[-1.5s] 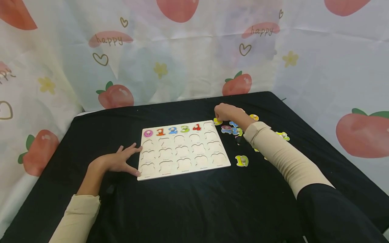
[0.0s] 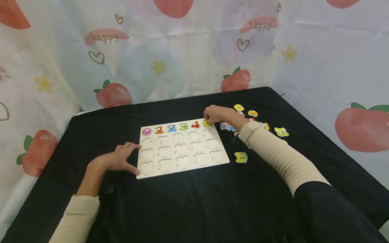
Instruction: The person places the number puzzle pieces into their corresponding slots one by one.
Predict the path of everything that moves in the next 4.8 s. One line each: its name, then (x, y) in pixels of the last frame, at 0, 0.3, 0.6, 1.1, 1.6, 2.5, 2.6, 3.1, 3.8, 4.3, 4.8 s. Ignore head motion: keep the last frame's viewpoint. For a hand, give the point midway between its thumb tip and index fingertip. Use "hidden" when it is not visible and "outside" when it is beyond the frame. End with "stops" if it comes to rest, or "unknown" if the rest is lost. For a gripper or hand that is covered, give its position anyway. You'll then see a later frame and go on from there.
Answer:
green number 6 puzzle piece: (242, 132) (242, 132) (242, 132) (242, 132) (242, 132) (249, 126) (245, 125) (225, 125) (203, 133) (187, 137) (171, 141)
right hand: (214, 122) (213, 122) (213, 120) (232, 116) (255, 127) (257, 123) (255, 123) (232, 122) (208, 131) (193, 134) (178, 139)

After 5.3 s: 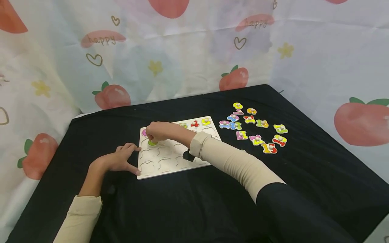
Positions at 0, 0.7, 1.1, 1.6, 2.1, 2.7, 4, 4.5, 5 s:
right hand: (161, 139) (153, 141) (152, 141) (151, 140) (152, 140) (164, 135) (232, 106) (246, 104) (246, 109)

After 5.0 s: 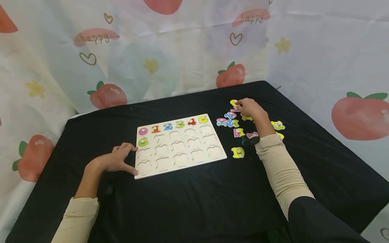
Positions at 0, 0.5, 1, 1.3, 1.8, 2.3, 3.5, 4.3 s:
pink number 7 puzzle piece: (235, 110) (234, 110) (231, 106) (213, 108) (188, 131) (183, 142) (158, 138) (158, 138)
right hand: (243, 106) (243, 110) (239, 106) (222, 108) (195, 131) (191, 141) (167, 135) (170, 131)

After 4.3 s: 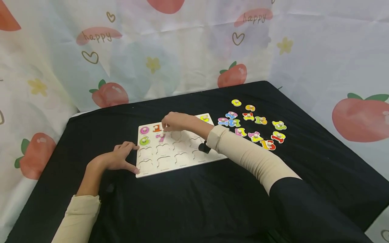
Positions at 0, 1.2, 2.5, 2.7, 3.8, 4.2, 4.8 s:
yellow number 8 puzzle piece: (236, 103) (235, 103) (214, 107) (206, 111) (177, 134) stops
right hand: (172, 131) (242, 103) (221, 107) (213, 110) (185, 133) (183, 133) (187, 127)

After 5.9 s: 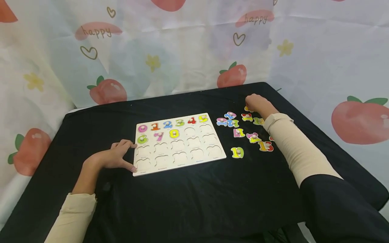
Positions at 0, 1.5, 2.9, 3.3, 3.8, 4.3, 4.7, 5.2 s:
orange number 9 puzzle piece: (249, 109) (197, 129) (190, 132) stops
right hand: (255, 109) (205, 130) (196, 132) (196, 134) (200, 128) (226, 116) (231, 118) (227, 120)

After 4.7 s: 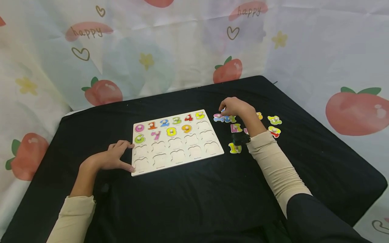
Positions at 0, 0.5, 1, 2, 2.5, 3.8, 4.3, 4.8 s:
blue and pink number 10 puzzle piece: (219, 117) (217, 117) (206, 126) (202, 126) stops
right hand: (228, 114) (223, 116) (215, 126) (209, 125) (214, 118) (246, 111) (253, 109) (248, 109)

